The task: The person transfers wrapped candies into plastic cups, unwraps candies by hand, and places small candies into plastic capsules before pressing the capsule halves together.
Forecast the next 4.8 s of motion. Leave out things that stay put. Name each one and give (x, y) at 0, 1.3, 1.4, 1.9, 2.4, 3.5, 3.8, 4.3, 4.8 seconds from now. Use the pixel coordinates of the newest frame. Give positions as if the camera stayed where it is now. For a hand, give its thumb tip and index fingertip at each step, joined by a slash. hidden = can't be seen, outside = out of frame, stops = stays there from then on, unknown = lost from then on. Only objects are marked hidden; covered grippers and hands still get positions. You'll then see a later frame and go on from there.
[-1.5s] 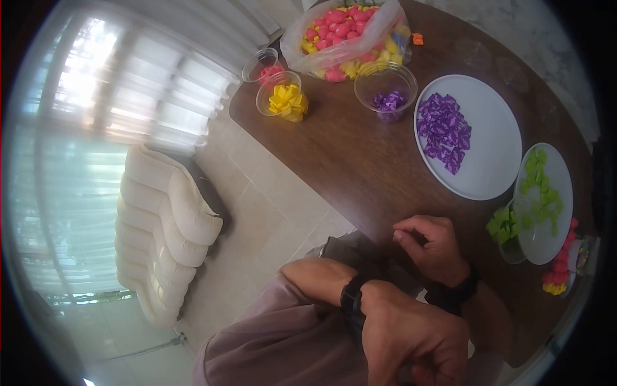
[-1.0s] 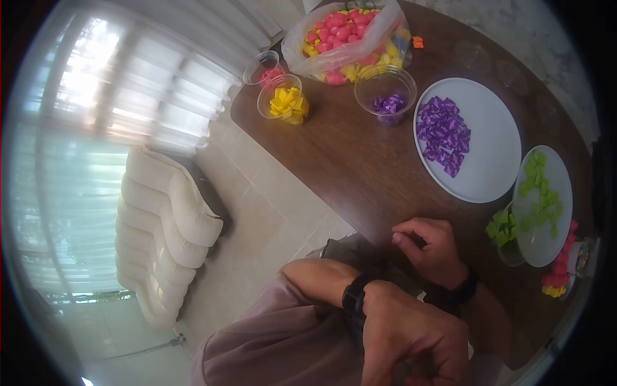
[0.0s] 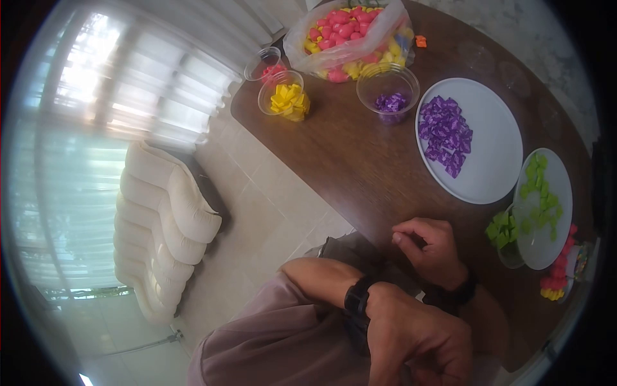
left hand: outside/(402, 359) outside/(416, 369) outside/(419, 368) outside/(351, 342) (348, 381)/(309, 332) (259, 192)/(242, 205) (254, 197)/(245, 197) (268, 171)/(275, 168) outside/(377, 385)

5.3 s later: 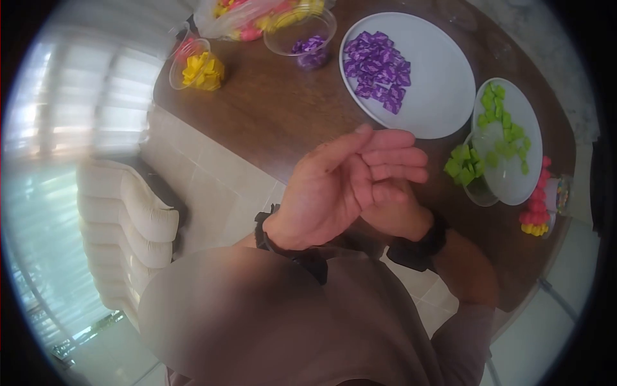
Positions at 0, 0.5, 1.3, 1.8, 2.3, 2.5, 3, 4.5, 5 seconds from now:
left hand: (358, 126)/(409, 140) outside/(478, 381) (377, 132)/(438, 147) (409, 165)/(424, 138) (234, 142)/(267, 115) (105, 175)/(121, 152) (173, 180)/(173, 143) (178, 151)/(172, 141) (187, 162)/(181, 154)
right hand: (347, 187)/(343, 160) (342, 188)/(340, 184) (358, 195)/(350, 183) (348, 181)/(341, 159) (339, 189)/(335, 182) (339, 188)/(335, 183) (342, 187)/(337, 181) (342, 185)/(339, 179) unknown

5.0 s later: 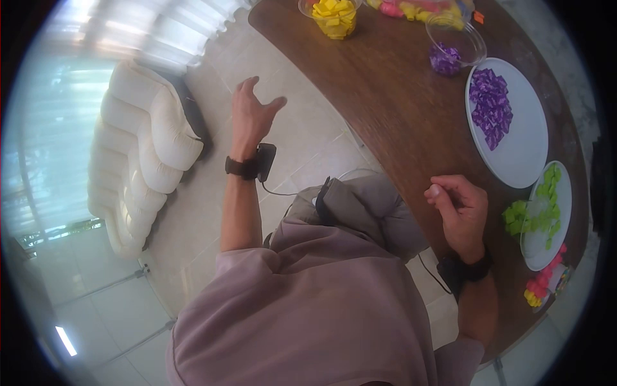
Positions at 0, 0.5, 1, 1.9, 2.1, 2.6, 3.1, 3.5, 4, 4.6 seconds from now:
left hand: (263, 95)/(258, 85) (246, 69)/(314, 58) (243, 68)/(370, 70) (354, 48)/(439, 103) (373, 43)/(445, 95) (430, 40)/(491, 112) (483, 266)/(455, 336) (457, 203)/(492, 290) (430, 300)/(440, 301) (440, 300)/(444, 251)

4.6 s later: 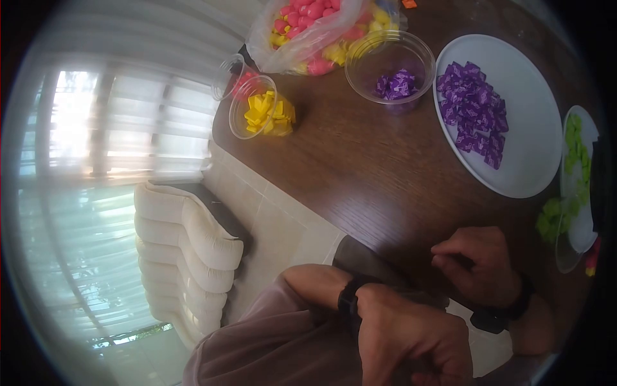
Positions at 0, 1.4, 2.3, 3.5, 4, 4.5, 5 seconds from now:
left hand: outside/(409, 371) outside/(412, 376) outside/(418, 380) outside outside outside outside

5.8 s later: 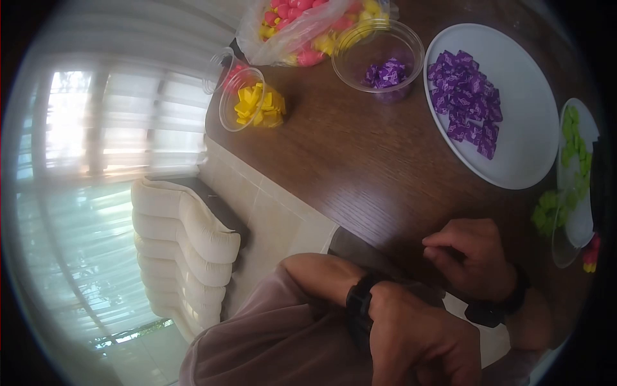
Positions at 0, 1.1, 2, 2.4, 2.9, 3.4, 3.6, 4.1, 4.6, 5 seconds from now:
purple wrapped candy: (491, 135) (491, 135) (491, 135) (491, 135) (491, 135) hidden hidden hidden (503, 125) hidden
left hand: outside (537, 337)/outside unknown

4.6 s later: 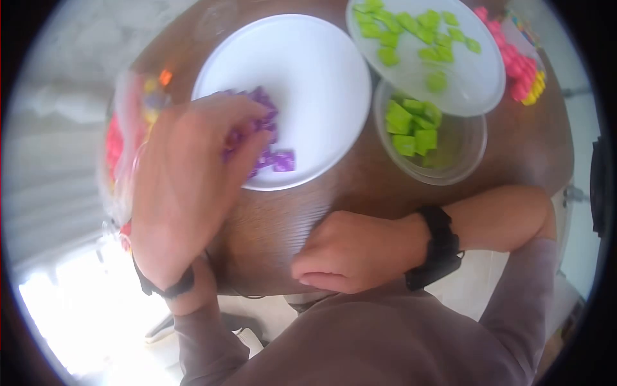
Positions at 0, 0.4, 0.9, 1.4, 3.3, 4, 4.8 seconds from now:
left hand: (255, 139)/(258, 115) (337, 318)/(359, 297) outside outside outside outside outside
right hand: (309, 279)/(315, 276) (320, 288)/(306, 279) (344, 292)/(320, 274) (346, 281)/(332, 268) (346, 277)/(332, 273) (342, 284)/(327, 278) (333, 272)/(320, 269)

